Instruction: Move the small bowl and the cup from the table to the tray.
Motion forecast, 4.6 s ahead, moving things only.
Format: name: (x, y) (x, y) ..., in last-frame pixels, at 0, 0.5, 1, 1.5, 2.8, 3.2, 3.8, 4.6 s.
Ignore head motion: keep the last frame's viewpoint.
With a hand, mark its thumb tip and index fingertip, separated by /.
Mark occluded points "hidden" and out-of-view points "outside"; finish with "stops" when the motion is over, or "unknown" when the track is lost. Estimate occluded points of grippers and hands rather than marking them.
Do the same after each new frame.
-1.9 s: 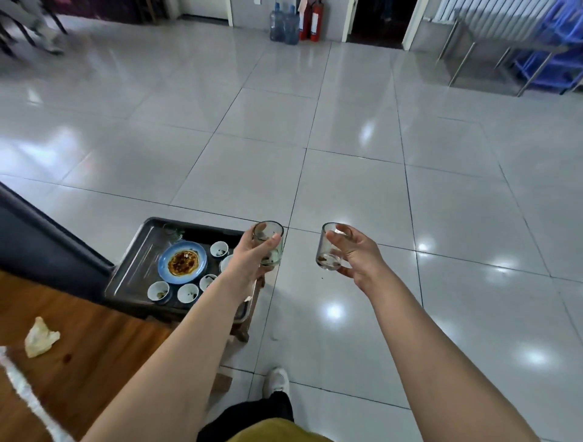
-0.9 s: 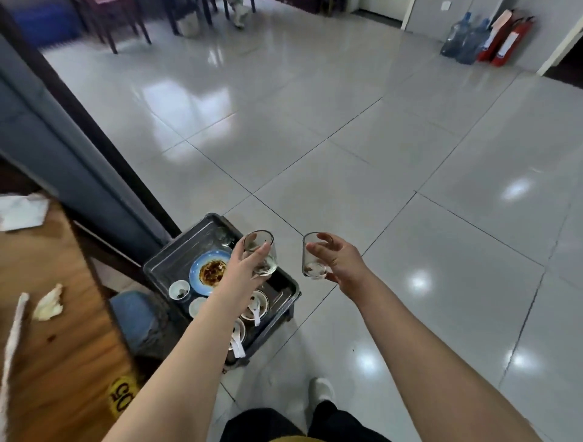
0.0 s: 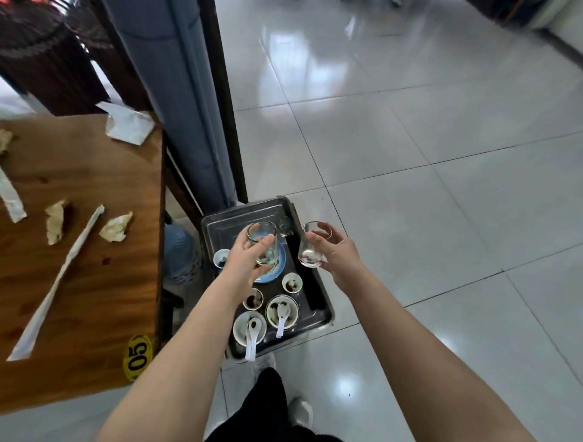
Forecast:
green-tinted glass cup: (262, 242) (231, 217) (226, 223) (223, 225) (217, 241) stops
clear glass cup: (314, 244) (279, 214) (267, 218) (260, 221) (240, 230) (236, 233) stops
left hand: (273, 238)/(263, 225) (242, 213)/(232, 204) (234, 220)/(224, 213) (232, 223)/(220, 218) (226, 242)/(214, 237) (225, 245)/(211, 239) stops
right hand: (303, 237)/(312, 227) (267, 210)/(274, 204) (255, 211)/(264, 209) (251, 215)/(264, 211) (233, 231)/(244, 221) (230, 235)/(241, 223) (230, 244)/(239, 229) (229, 243)/(241, 225)

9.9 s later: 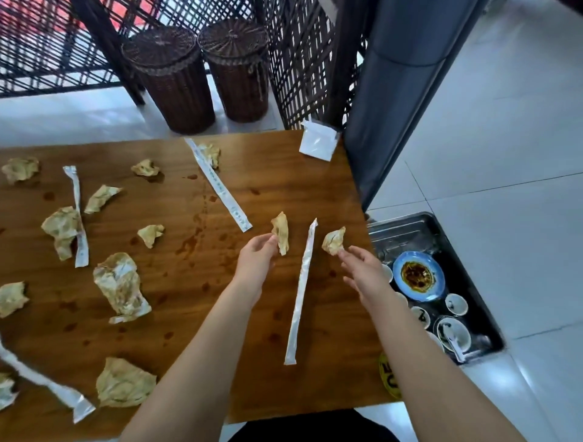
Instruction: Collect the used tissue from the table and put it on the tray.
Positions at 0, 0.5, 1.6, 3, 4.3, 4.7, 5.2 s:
narrow stained tissue: (281, 232) (281, 232) (281, 233) (259, 239) (165, 197) (171, 172) (183, 172)
crumpled white and yellow tissue: (333, 241) (333, 241) (322, 237) (298, 236) (200, 187) (210, 160) (215, 151)
left hand: (275, 236)/(273, 233) (273, 229)/(270, 231) (282, 227)/(267, 227) (261, 233)/(248, 232) (160, 188)/(162, 192) (165, 163)/(166, 168) (179, 162)/(179, 167)
right hand: (338, 249)/(349, 246) (330, 235)/(343, 233) (316, 236)/(325, 238) (291, 235)/(298, 234) (188, 186)/(203, 189) (202, 160)/(220, 164) (209, 149)/(221, 151)

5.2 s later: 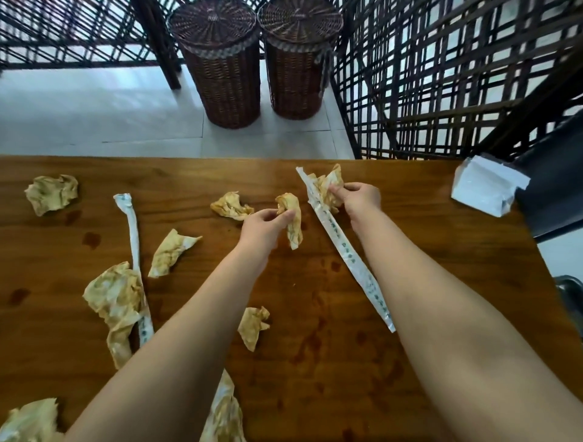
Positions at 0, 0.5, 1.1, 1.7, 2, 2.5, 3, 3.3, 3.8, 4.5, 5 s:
narrow stained tissue: (291, 219) (290, 221) (288, 226) (270, 238) (249, 228) (236, 207) (239, 213) (233, 209) (201, 231) (176, 371) outside
crumpled white and yellow tissue: (332, 187) (318, 195) (338, 193) (324, 208) (300, 217) (291, 210) (287, 216) (281, 216) (267, 238) (273, 356) outside
crumpled brown-stained tissue: (320, 188) (324, 186) (343, 182) hidden hidden hidden hidden hidden hidden hidden hidden
small crumpled stained tissue: (231, 207) (231, 207) (231, 207) (231, 207) (231, 207) (231, 207) (248, 215) (244, 209) (215, 227) hidden hidden
left hand: (292, 208)/(282, 209) (290, 211)/(282, 213) (290, 215)/(279, 215) (270, 227)/(259, 224) (248, 220)/(236, 217) (238, 201)/(219, 187) (242, 206)/(227, 204) (236, 203)/(225, 202) (204, 223)/(199, 232) (174, 365)/(169, 360) outside
right hand: (328, 184)/(337, 185) (316, 192)/(334, 190) (336, 194)/(347, 192) (318, 215)/(327, 211) (295, 221)/(305, 217) (285, 210)/(298, 208) (280, 216)/(291, 215) (274, 218)/(285, 215) (260, 240)/(271, 236) (259, 371)/(282, 343) outside

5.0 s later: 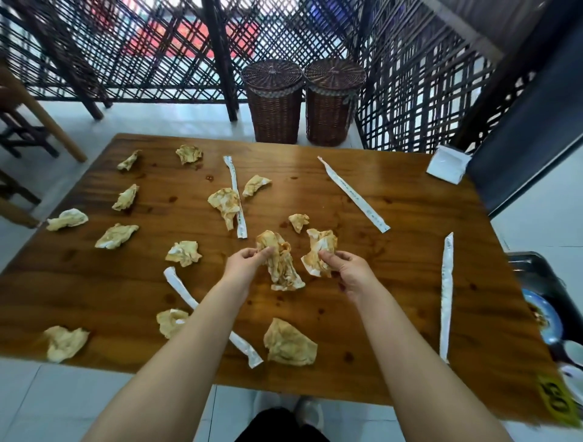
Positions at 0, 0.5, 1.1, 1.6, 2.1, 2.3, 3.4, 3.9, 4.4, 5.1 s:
narrow stained tissue: (271, 252) (256, 279) (238, 309) (234, 305) (249, 292) (263, 278) (279, 260) (269, 255) (262, 237) (262, 226)
crumpled white and yellow tissue: (319, 252) (296, 310) (281, 345) (286, 344) (298, 315) (310, 297) (323, 258) (313, 249) (308, 228) (297, 223)
wide stained tissue: (290, 344) (290, 344) (284, 358) (292, 360) hidden hidden hidden hidden hidden hidden
large long stained tissue: (286, 271) (286, 271) (286, 271) (286, 271) (286, 271) (286, 271) (277, 260) (270, 267) hidden hidden
left hand: (273, 244)/(266, 251) (257, 271)/(249, 276) (240, 304)/(235, 308) (235, 298)/(231, 304) (249, 285)/(245, 289) (264, 271)/(258, 275) (280, 251)/(268, 255) (269, 247)/(258, 248) (263, 228)/(253, 232) (259, 216)/(254, 224)
right hand: (317, 254)/(324, 254) (294, 320)/(308, 315) (272, 349)/(293, 340) (275, 344)/(298, 334) (287, 313)/(308, 307) (297, 296)/(316, 292) (317, 254)/(329, 253) (307, 245)/(320, 244) (301, 222)/(316, 226) (290, 218)/(305, 219)

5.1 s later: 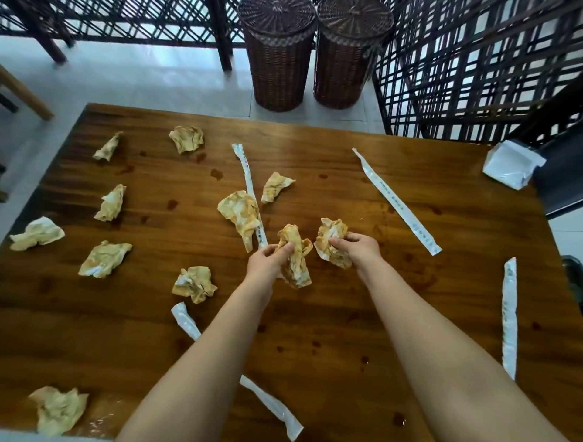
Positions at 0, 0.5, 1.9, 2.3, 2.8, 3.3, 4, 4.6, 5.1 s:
narrow stained tissue: (293, 254) (290, 254) (254, 333) (236, 395) (195, 421) (186, 398) (204, 390) (209, 387) (197, 377)
crumpled white and yellow tissue: (332, 242) (328, 245) (319, 339) (324, 396) (282, 424) (235, 418) (248, 413) (242, 407) (242, 408)
round crumpled stained tissue: (189, 375) (189, 375) (189, 375) (189, 375) (189, 375) (189, 375) (189, 375) (202, 377) hidden
left hand: (292, 244)/(282, 248) (290, 245)/(282, 250) (245, 325)/(239, 318) (226, 394)/(220, 378) (183, 421)/(184, 406) (170, 389)/(170, 374) (200, 391)/(189, 366) (208, 397)/(196, 370) (196, 382)/(188, 367)
right hand: (326, 240)/(341, 236) (322, 244)/(338, 240) (317, 350)/(328, 329) (319, 410)/(327, 380) outside/(294, 402) (225, 427)/(247, 404) (239, 418)/(261, 400) (233, 414)/(255, 397) (235, 410)/(252, 399)

